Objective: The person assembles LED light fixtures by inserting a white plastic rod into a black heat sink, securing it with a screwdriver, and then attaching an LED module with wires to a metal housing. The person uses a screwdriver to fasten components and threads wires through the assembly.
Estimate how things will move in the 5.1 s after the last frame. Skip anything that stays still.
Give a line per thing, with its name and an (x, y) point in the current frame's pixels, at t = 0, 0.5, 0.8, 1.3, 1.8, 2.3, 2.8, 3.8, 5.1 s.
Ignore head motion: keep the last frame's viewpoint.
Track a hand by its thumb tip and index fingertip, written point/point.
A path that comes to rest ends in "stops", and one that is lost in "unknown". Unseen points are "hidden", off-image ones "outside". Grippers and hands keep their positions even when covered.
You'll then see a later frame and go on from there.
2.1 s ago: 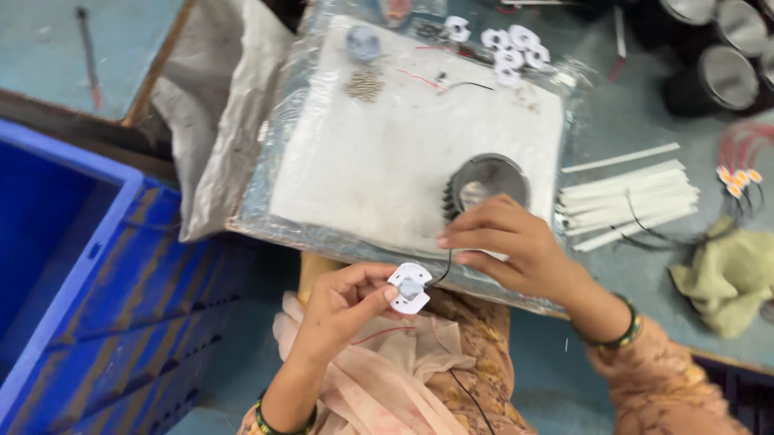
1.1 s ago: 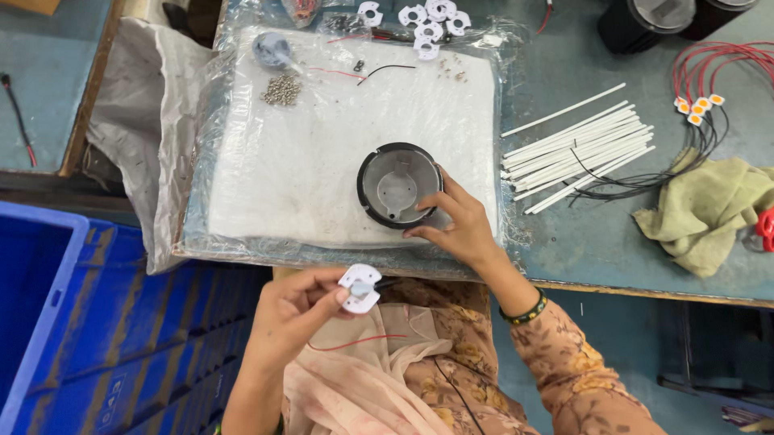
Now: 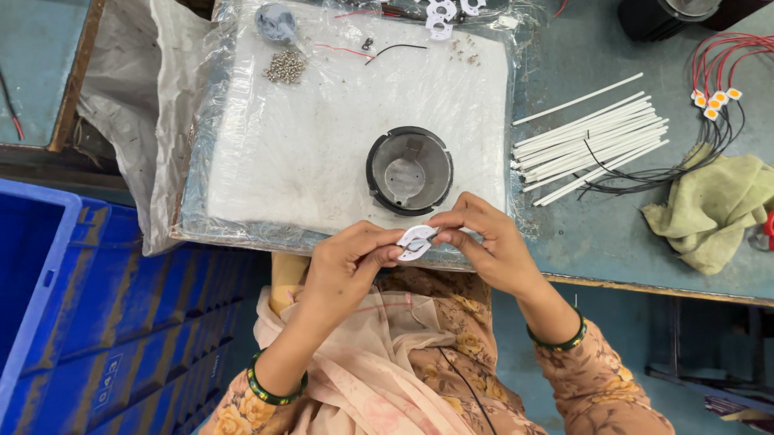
white LED module with red and black wires: (416, 242) (421, 228) (416, 227) (413, 176) (410, 178) (415, 179) (407, 190) (404, 200) (404, 198)
round black finned heat sink housing: (410, 172) (410, 172) (410, 172) (410, 172) (410, 172) (410, 172) (403, 180) (408, 193) (404, 190)
left hand: (390, 249)/(405, 230) (393, 237)/(410, 218) (394, 230)/(404, 217) (394, 198)/(409, 184) (394, 203)/(395, 201) (394, 206)/(397, 198) (401, 245)/(407, 198) (385, 231)/(400, 205) (384, 223)/(399, 206)
right hand: (447, 236)/(430, 224) (450, 220)/(437, 214) (441, 225)/(429, 222) (440, 158)/(420, 163) (423, 165)/(421, 163) (422, 165)/(417, 157) (418, 239)/(430, 143) (404, 250)/(448, 169) (499, 86)/(495, 83)

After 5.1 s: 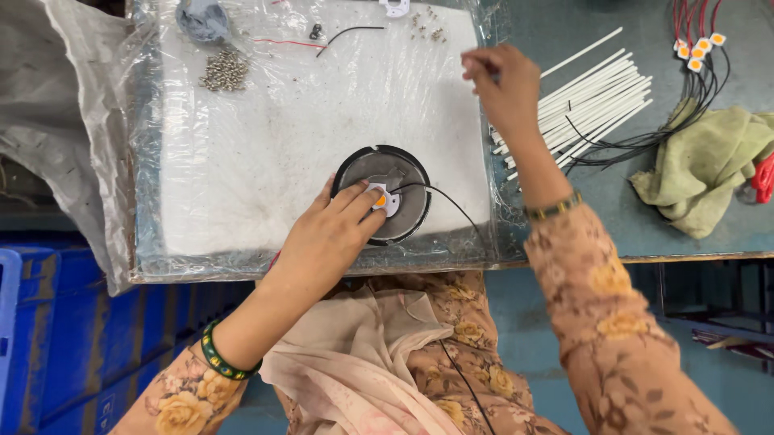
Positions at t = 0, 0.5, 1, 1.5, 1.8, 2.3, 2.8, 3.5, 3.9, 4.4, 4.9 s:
white LED module with red and black wires: (382, 201) (385, 198) (387, 197) (386, 195) (388, 195) (390, 187) (385, 190) (387, 196) stops
green electric screwdriver: hidden hidden hidden hidden hidden outside outside (545, 90) (534, 103) (517, 113) (497, 110)
left hand: (364, 230)/(378, 210) (365, 229)/(378, 210) (371, 226)/(381, 208) (375, 219)/(386, 205) (374, 219)/(384, 203) (369, 209)/(386, 191) (366, 211)/(385, 196) (369, 220)/(386, 203) (372, 221)/(386, 205) (373, 221)/(387, 207) (378, 224)/(391, 206)
right hand: (469, 60)/(465, 56) (452, 41)/(455, 38) (409, 198)/(409, 189) (408, 201)/(405, 191) (407, 159)/(403, 151) outside outside (681, 128)/(497, 65) (692, 132)/(508, 91) (640, 145)/(494, 103) (624, 169)/(460, 78)

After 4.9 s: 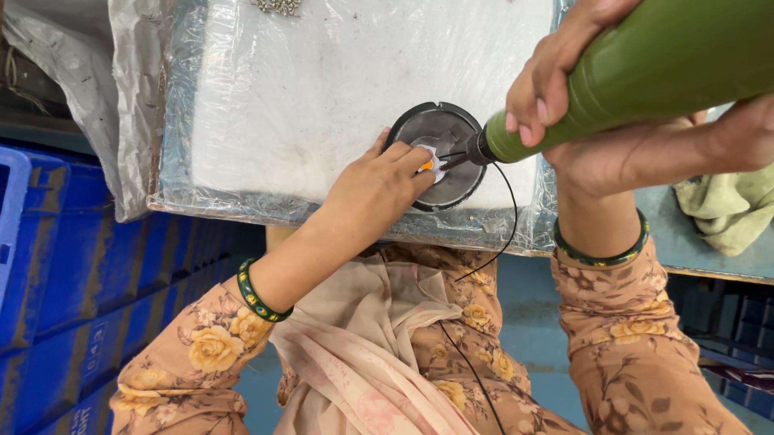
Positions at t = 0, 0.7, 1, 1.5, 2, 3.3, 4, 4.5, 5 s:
green electric screwdriver: (635, 70) (635, 83) (668, 91) outside outside (758, 112) outside outside outside
left hand: (412, 190)/(428, 175) (412, 187)/(428, 174) (411, 191)/(429, 175) (392, 191)/(420, 167) (380, 203)/(392, 166) (390, 174)/(395, 164) (424, 197)/(428, 130) outside outside
right hand: outside/(573, 35) (768, 147)/(579, 46) outside/(572, 55) outside outside/(737, 60) outside/(709, 90) outside/(723, 86) outside/(743, 137) outside/(725, 147)

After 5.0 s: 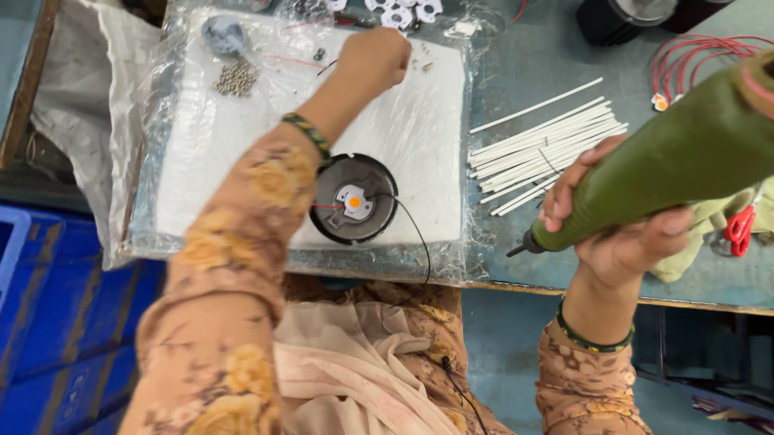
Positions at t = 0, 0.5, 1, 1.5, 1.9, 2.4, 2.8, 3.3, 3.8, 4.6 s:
round black finned heat sink housing: (352, 198) (352, 198) (352, 198) (352, 198) (358, 196) (363, 194) stops
green electric screwdriver: (659, 157) (593, 137) (609, 171) (610, 167) (486, 98) (438, 95) (440, 94) (385, 89) (443, 100) (480, 141)
left hand: (400, 65)/(400, 62) (328, 193)/(327, 198) (326, 191)/(326, 196) (334, 192)/(344, 188) (367, 255)/(348, 173) (369, 250)/(348, 181) (374, 255)/(343, 172) (388, 240)/(328, 157) (387, 241)/(328, 162) (389, 243)/(331, 165)
right hand: (691, 232)/(589, 171) (625, 205)/(536, 148) (653, 234)/(560, 164) (760, 183)/(594, 142) (600, 150)/(458, 106) (554, 128)/(412, 71) (536, 130)/(408, 77) (414, 141)/(341, 91) (551, 107)/(428, 73) (602, 174)/(473, 107)

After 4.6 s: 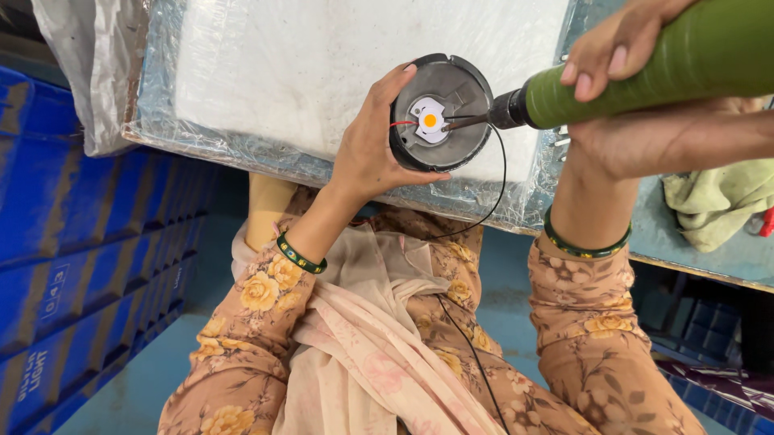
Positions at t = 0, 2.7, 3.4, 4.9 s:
green electric screwdriver: (653, 70) (658, 6) hidden hidden
left hand: (447, 174)/(410, 68) (342, 146)/(357, 133) (378, 183)/(395, 147) (378, 175)/(401, 168)
right hand: outside/(664, 21) outside (384, 234)/(378, 221) (460, 176)/(449, 163)

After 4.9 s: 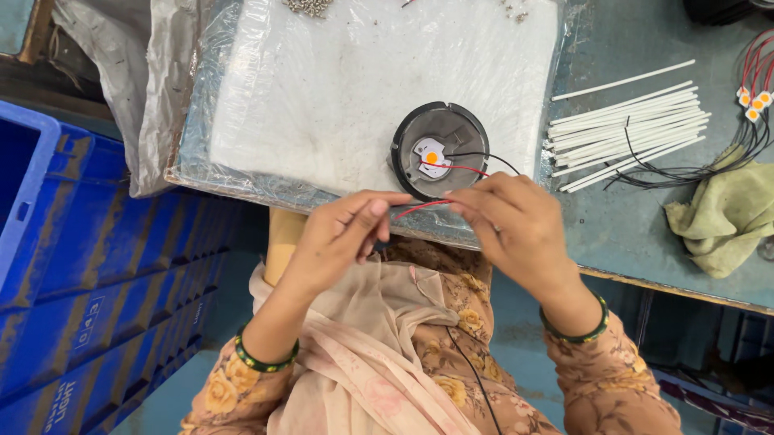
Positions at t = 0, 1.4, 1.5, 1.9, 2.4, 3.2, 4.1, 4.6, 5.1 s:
round black finned heat sink housing: (440, 151) (440, 151) (440, 151) (440, 151) (440, 151) (440, 151) (503, 172) (497, 174) (482, 169)
left hand: (385, 208)/(407, 202) (394, 189)/(388, 149) (377, 159)/(372, 130) (369, 158)/(366, 144) (368, 161)/(366, 149) (369, 165)/(366, 153) (458, 194)/(462, 164) (448, 188)/(449, 175) (439, 185)/(439, 174)
right hand: (460, 208)/(449, 196) (466, 181)/(468, 174) (451, 176)/(453, 170) (439, 180)/(440, 173) (438, 174)/(440, 162) (438, 187)/(425, 174) (513, 206)/(516, 200) (498, 196)/(494, 187) (458, 226)/(480, 143)

